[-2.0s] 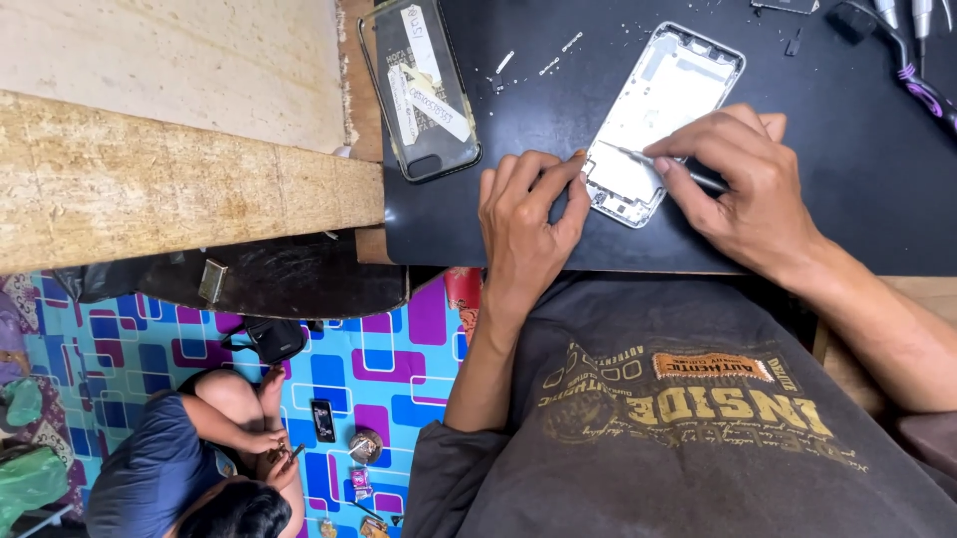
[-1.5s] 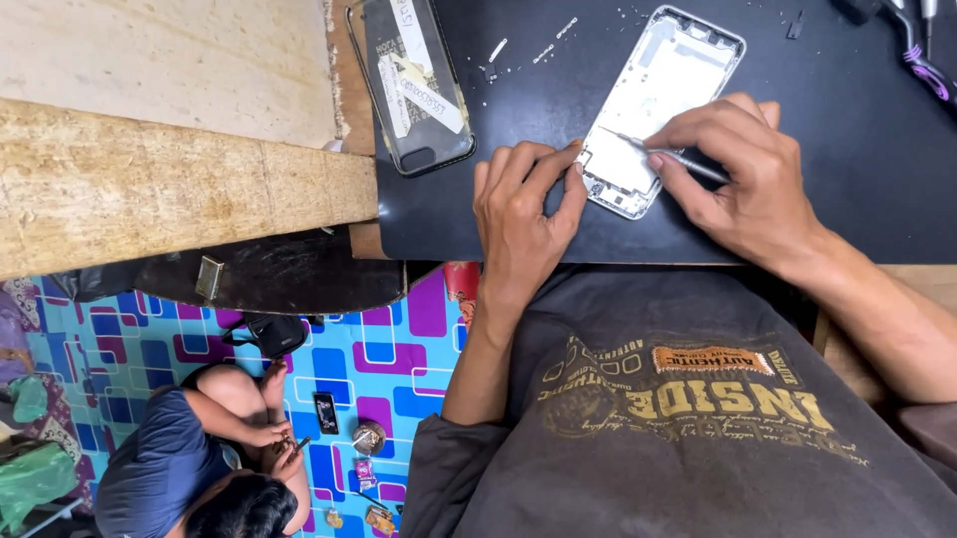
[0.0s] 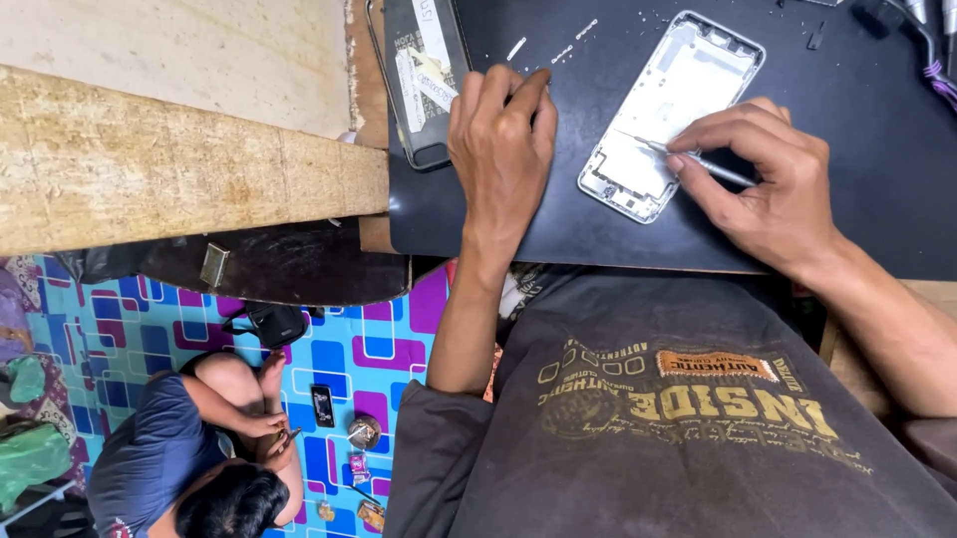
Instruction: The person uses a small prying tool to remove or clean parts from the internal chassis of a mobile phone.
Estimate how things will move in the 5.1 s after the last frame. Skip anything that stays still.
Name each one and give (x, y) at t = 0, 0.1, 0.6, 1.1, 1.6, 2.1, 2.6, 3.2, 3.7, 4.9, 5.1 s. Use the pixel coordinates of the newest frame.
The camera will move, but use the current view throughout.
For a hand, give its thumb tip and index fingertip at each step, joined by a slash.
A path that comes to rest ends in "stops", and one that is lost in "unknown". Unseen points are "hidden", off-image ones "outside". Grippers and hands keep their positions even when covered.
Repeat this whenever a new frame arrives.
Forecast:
slim silver screwdriver tool: (688, 158) (687, 161) (677, 171) (675, 170) (675, 169) (674, 171) (672, 167) (679, 164) (679, 162) (671, 185) (669, 184)
left hand: (537, 92)/(543, 68) (540, 92)/(544, 70) (588, 156)/(596, 138) (589, 159)/(596, 142) (589, 159)/(599, 144) (586, 159)/(596, 142) (581, 159)/(592, 139) (592, 145)/(600, 124) (537, 97)/(537, 88) (585, 171)/(585, 154) (588, 172)/(587, 156)
right hand: (673, 162)/(678, 152) (673, 164)/(676, 154) (663, 175)/(664, 163) (662, 175)/(661, 164) (662, 169)/(659, 154) (665, 172)/(664, 158) (664, 173)/(661, 153) (666, 177)/(678, 158) (666, 174)/(679, 154) (657, 190)/(664, 176) (654, 191)/(660, 180)

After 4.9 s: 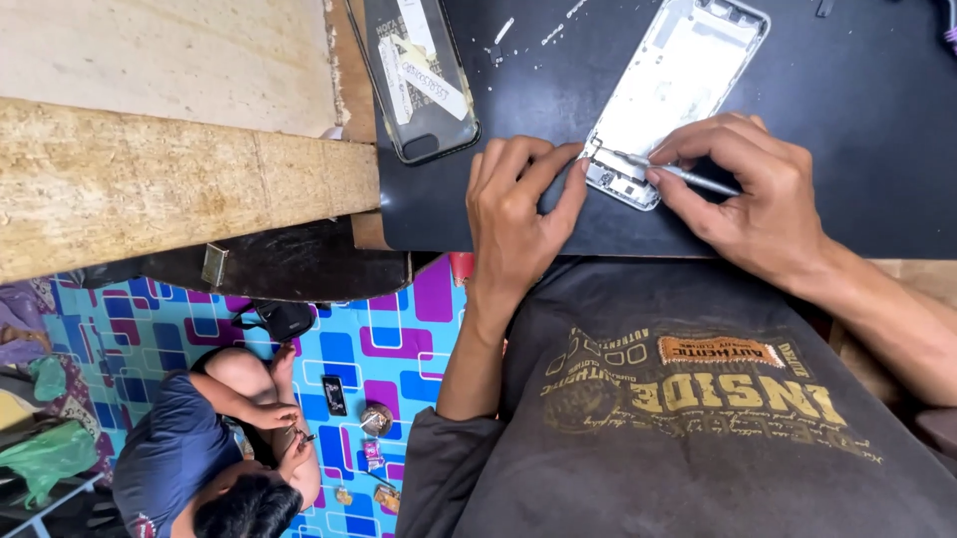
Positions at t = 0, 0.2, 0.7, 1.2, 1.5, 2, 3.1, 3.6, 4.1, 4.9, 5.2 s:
left hand: (580, 160)/(579, 143) (583, 162)/(581, 144) (583, 162)/(582, 142) (589, 159)/(534, 27) (586, 154)/(567, 85) (590, 154)/(582, 132) (591, 157)/(586, 140) (589, 157)/(587, 140) (591, 157)/(586, 138) (569, 132)/(568, 122) (516, 68)/(513, 59)
right hand: (657, 177)/(664, 162) (654, 178)/(660, 166) (652, 175)/(659, 162) (650, 179)/(655, 161) (652, 174)/(655, 159) (651, 169)/(658, 155) (649, 169)/(649, 151) (657, 169)/(650, 149) (652, 178)/(653, 152) (662, 170)/(673, 149) (664, 162)/(676, 141)

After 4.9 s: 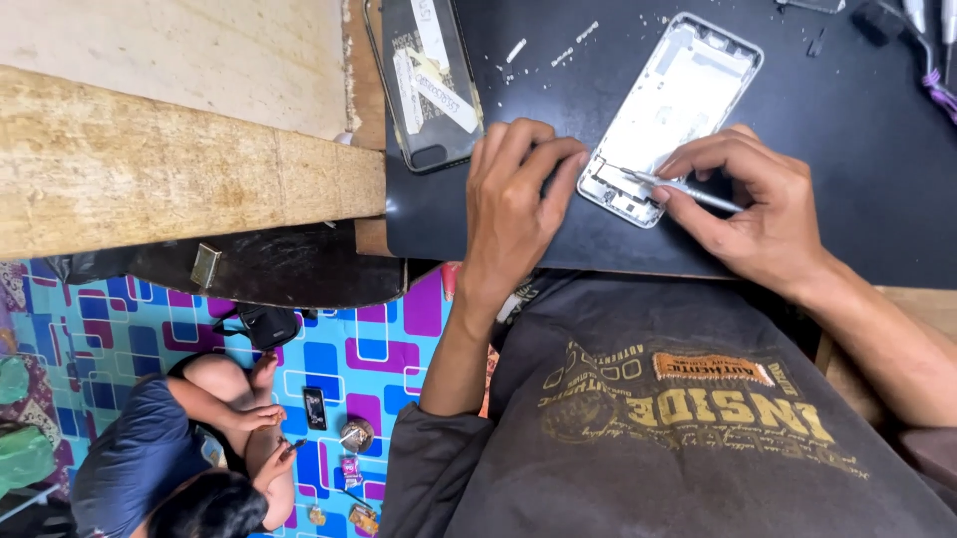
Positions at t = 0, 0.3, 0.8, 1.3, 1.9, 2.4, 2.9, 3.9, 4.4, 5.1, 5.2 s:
silver phone chassis: (670, 120) (670, 120) (670, 120) (668, 121) (676, 137) (665, 173) (657, 168) (682, 152) stops
slim silver screwdriver tool: (674, 187) (672, 185) (672, 183) (777, 96) (767, 54) (671, 112) (744, 172) (668, 183) (697, 174) (719, 172) (723, 168)
left hand: (578, 156)/(578, 146) (531, 93)/(529, 85) (539, 104)/(540, 90) (634, 220)/(595, 133) (628, 231)/(607, 171) (673, 294)/(679, 247) (620, 233)/(590, 109) (652, 219)/(592, 147) stops
right hand: (662, 197)/(674, 178) (664, 189)/(677, 171) (674, 179)/(686, 163) (806, 76)/(788, 75) (754, 96)/(784, 108) (681, 122)/(687, 114) (704, 239)/(774, 183) (672, 185)/(676, 170) (698, 178)/(706, 164) (718, 172)/(730, 158) (722, 171)/(734, 156)

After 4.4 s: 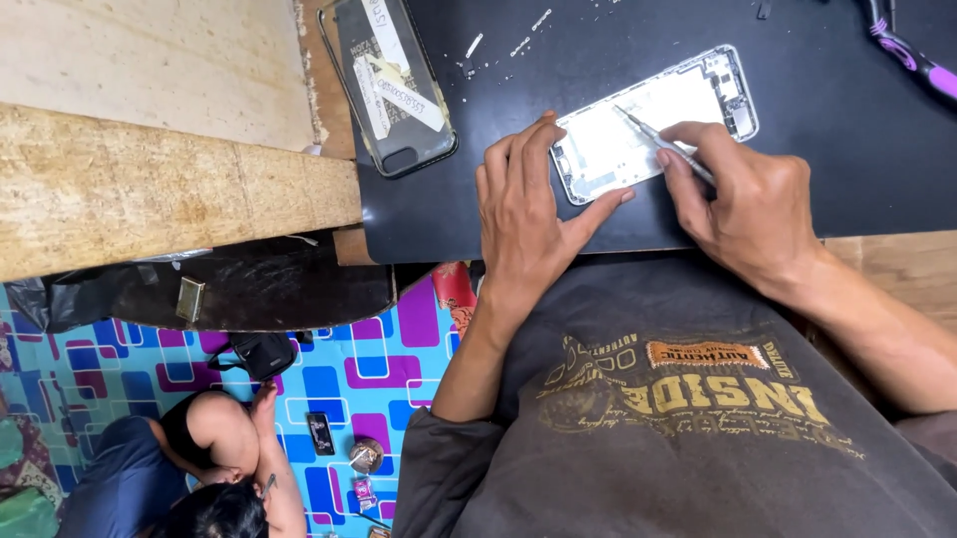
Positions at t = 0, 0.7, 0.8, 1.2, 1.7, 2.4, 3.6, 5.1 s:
silver phone chassis: (652, 124) (654, 125) (654, 125) (657, 122) (673, 74) (696, 78) stops
slim silver screwdriver tool: (668, 146) (690, 142) (694, 138) (711, 156) (683, 132) (676, 138) (675, 138) (689, 136)
left hand: (630, 194)/(561, 130) (631, 195)/(562, 130) (631, 195)/(562, 131) (618, 197)/(566, 126) (655, 172)/(576, 90) (665, 175)/(607, 93) (657, 179)/(601, 95) (588, 59)/(591, 51)
right hand: (670, 150)/(675, 135) (689, 142)/(699, 127) (693, 140)/(703, 124) (702, 151)/(711, 130) (683, 145)/(693, 130) (673, 140)/(686, 131) (663, 140)/(677, 120) (675, 138)/(693, 117)

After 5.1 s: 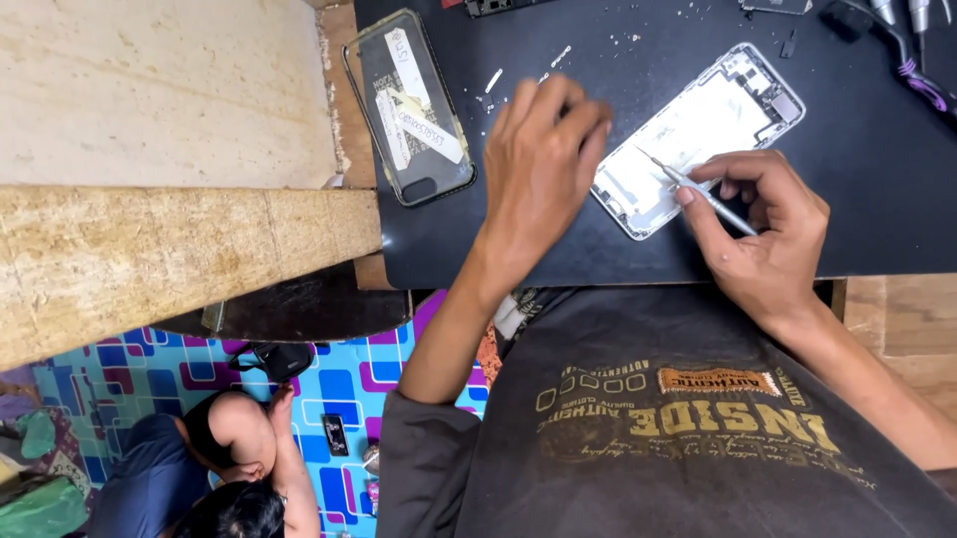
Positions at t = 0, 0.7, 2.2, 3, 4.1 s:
slim silver screwdriver tool: (698, 191) (698, 190) (674, 207) (668, 205) (682, 203)
left hand: (598, 119)/(602, 112) (584, 92)/(590, 63) (606, 174)/(613, 156) (601, 176)/(611, 156) (612, 171)/(614, 153)
right hand: (684, 192)/(702, 174) (685, 191)/(703, 174) (664, 212)/(665, 203) (659, 211)/(667, 190) (667, 206)/(683, 196)

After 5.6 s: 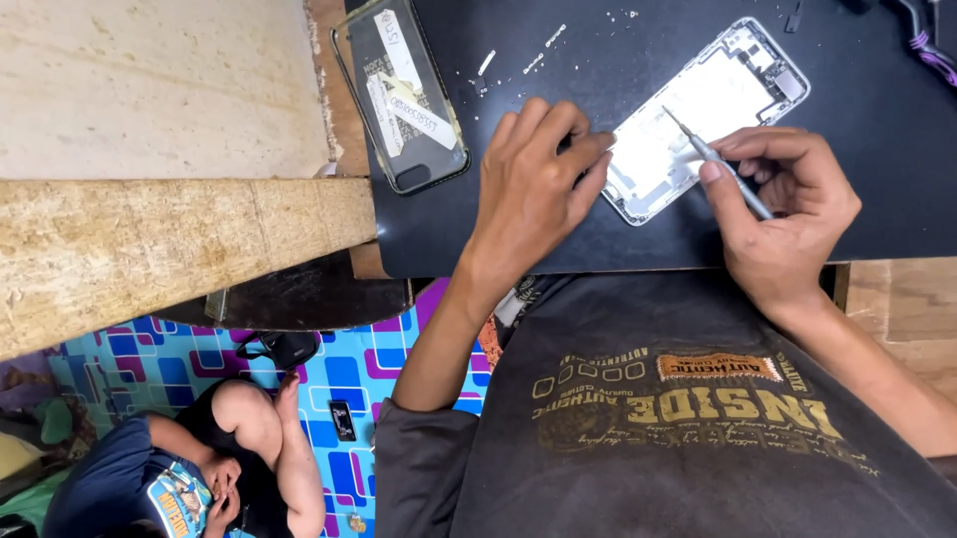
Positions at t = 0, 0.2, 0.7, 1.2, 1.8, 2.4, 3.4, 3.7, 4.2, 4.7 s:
slim silver screwdriver tool: (718, 163) (714, 164) (712, 160) (715, 161) (710, 150) (703, 153) (696, 152) (698, 154) (700, 152) (712, 152)
left hand: (604, 148)/(607, 137) (602, 154)/(605, 147) (579, 54)/(574, 52) (572, 57)/(574, 38) (617, 129)/(632, 100) (616, 124)/(631, 101) (617, 128)/(630, 104) (616, 127)/(629, 105) (617, 124)/(633, 98) (633, 107)/(645, 91)
right hand: (707, 168)/(738, 153) (703, 171)/(734, 156) (703, 167)/(734, 152) (707, 165)/(736, 149) (693, 154)/(701, 145) (686, 153)/(695, 143) (683, 157)/(697, 139) (690, 159)/(699, 138) (689, 156)/(699, 144) (696, 156)/(713, 140)

